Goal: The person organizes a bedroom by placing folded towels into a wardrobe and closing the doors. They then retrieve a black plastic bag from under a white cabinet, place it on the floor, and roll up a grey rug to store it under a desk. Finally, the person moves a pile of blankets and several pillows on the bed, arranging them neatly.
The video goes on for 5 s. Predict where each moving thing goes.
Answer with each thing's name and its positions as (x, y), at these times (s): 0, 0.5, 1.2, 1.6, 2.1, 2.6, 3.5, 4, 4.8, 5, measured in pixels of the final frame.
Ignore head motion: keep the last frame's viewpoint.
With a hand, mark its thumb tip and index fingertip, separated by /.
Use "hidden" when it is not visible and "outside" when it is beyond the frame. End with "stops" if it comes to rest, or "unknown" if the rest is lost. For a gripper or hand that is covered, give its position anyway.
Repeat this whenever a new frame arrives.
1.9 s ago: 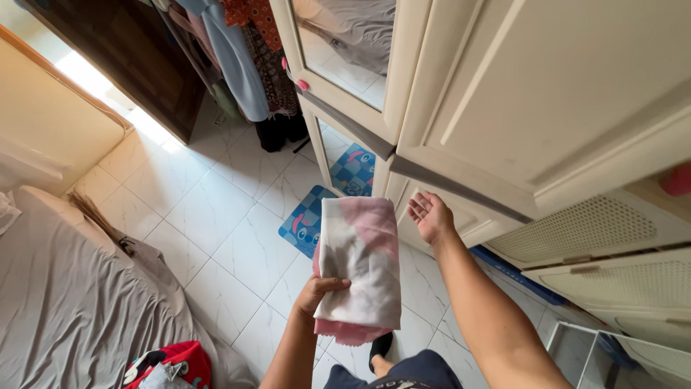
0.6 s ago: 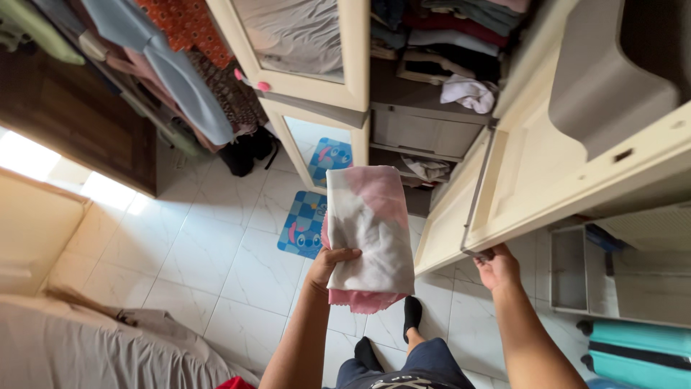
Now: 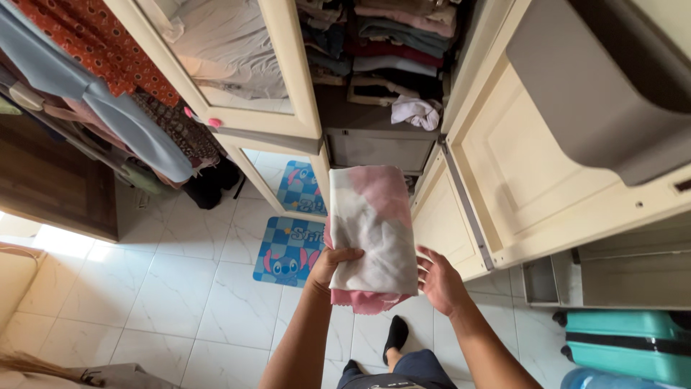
folded pink and white towels: (371, 236) (425, 169) outside outside outside outside hidden hidden hidden hidden
cream panelled wardrobe door: (540, 173) (540, 173) (540, 173) (540, 173) (540, 173) (540, 173) (540, 173) (485, 88) (345, 84) (323, 80)
left hand: (359, 254)/(363, 236) (403, 177)/(405, 171) outside outside outside (494, 27)/(492, 4) (391, 185)/(381, 168) (383, 181)/(381, 164) (304, 169)/(304, 164) (285, 159)/(276, 138)
right hand: (433, 253)/(418, 249) (458, 171)/(468, 133) outside outside outside outside (395, 192)/(397, 176) (487, 140)/(529, 118) (322, 164)/(316, 134) (306, 159)/(298, 125)

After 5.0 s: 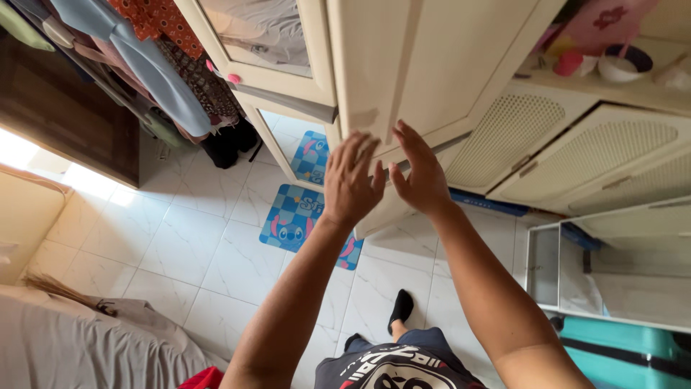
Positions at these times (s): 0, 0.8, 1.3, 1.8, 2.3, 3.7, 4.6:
cream panelled wardrobe door: (421, 86) (435, 100) (465, 141) (446, 159) (438, 174) hidden hidden
left hand: (377, 162)/(376, 139) (346, 133)/(338, 84) (358, 162)/(386, 119) (352, 164)/(385, 125) (351, 169)/(386, 126) outside outside
right hand: (393, 165)/(394, 129) (404, 160)/(407, 120) (420, 187)/(431, 152) (426, 186)/(436, 152) (422, 189)/(438, 157) outside outside

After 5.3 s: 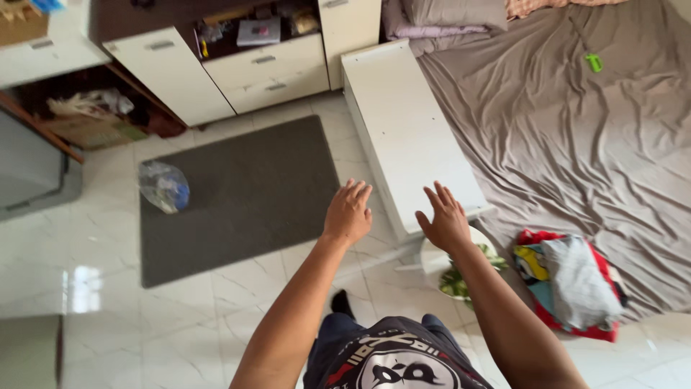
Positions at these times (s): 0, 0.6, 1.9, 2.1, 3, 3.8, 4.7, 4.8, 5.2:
low white cabinet: (410, 135) (410, 135) (410, 135) (410, 135) (406, 120) (403, 127) (372, 144) (372, 146) (373, 153)
left hand: (368, 209)/(367, 186) (337, 104)/(342, 88) (344, 95)/(346, 97) (343, 110)/(343, 106) (363, 100)/(362, 102) (357, 102)/(355, 102) (329, 111)/(329, 111) stops
right hand: (418, 213)/(428, 188) (379, 127)/(394, 111) (357, 143)/(361, 150) (359, 166)/(359, 171) (389, 170)/(389, 172) (381, 173)/(380, 176) (352, 185)/(350, 189) stops

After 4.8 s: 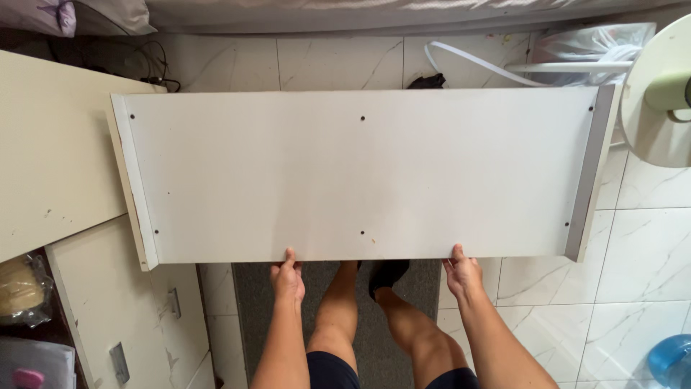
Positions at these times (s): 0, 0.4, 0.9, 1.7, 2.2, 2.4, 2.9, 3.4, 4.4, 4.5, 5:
low white cabinet: (363, 175) (369, 175) (338, 166) stops
black plastic bag: (426, 83) (426, 83) (426, 83) (426, 83) (426, 83) outside outside outside (332, 264) (280, 285) hidden
left hand: (290, 250)/(285, 245) (295, 243)/(292, 242) (362, 203)/(351, 191) (369, 68)/(364, 67) (365, 57)/(357, 53) (362, 61)/(355, 57) (374, 50)/(367, 48) (396, 92)/(386, 87) (373, 273)/(366, 244) (362, 287)/(354, 257) (153, 278)/(62, 213)
right hand: (458, 245)/(457, 245) (460, 245)/(458, 246) (469, 223)/(479, 222) (412, 59)/(411, 49) (394, 40)/(393, 37) (391, 38)/(393, 36) (386, 8)/(386, 2) (419, 69)/(417, 56) (352, 322)/(380, 210) (331, 326)/(338, 246) (314, 324)/(298, 283)

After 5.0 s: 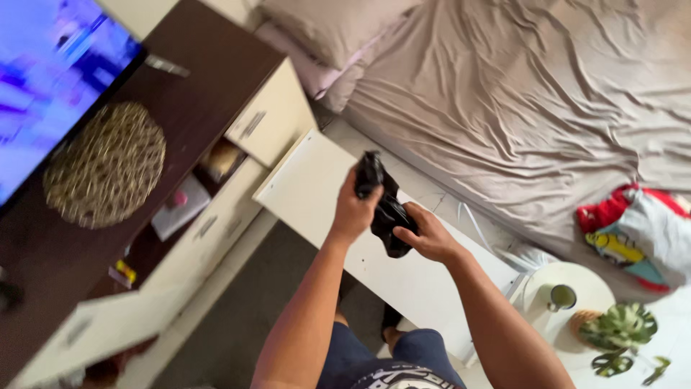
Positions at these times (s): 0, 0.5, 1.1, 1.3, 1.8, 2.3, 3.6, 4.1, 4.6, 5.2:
black plastic bag: (384, 205) (395, 226) (251, 376) outside outside outside outside outside outside outside
left hand: (383, 187)/(373, 160) (366, 199)/(345, 188) (308, 321)/(301, 311) (285, 357)/(276, 344) (294, 380)/(277, 370) outside outside outside outside outside
right hand: (397, 233)/(398, 218) (423, 225)/(411, 211) (323, 304)/(320, 295) (307, 336)/(301, 324) (262, 341)/(244, 339) outside outside/(310, 385) outside outside/(301, 374) (288, 349)/(280, 356)

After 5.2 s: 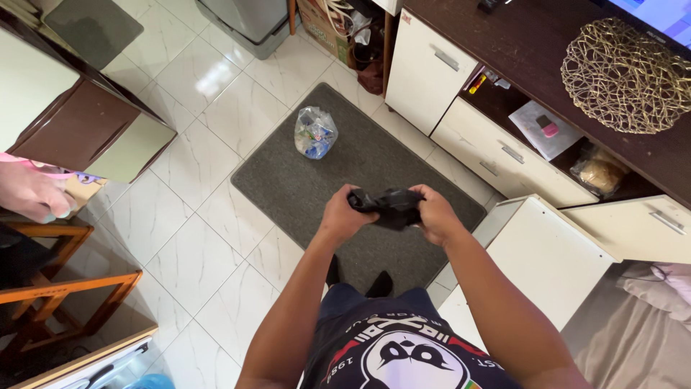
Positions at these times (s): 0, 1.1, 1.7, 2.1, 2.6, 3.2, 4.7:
black plastic bag: (389, 207) (398, 202) (388, 198) (387, 199) (381, 204) (394, 205) (403, 136)
small yellow-gold tube: hidden hidden hidden (377, 210) (398, 194) (433, 183) (447, 128)
left hand: (379, 213)/(369, 196) (377, 193)/(380, 199) (373, 185)/(375, 183) (375, 189)/(371, 173) (367, 191)/(360, 177) (372, 188)/(367, 181) (390, 127)/(387, 122)
right hand: (411, 202)/(403, 193) (389, 220)/(379, 210) (387, 233)/(377, 228) (390, 222)/(382, 211) (402, 195)/(400, 183) (447, 178)/(457, 167) (456, 121)/(462, 117)

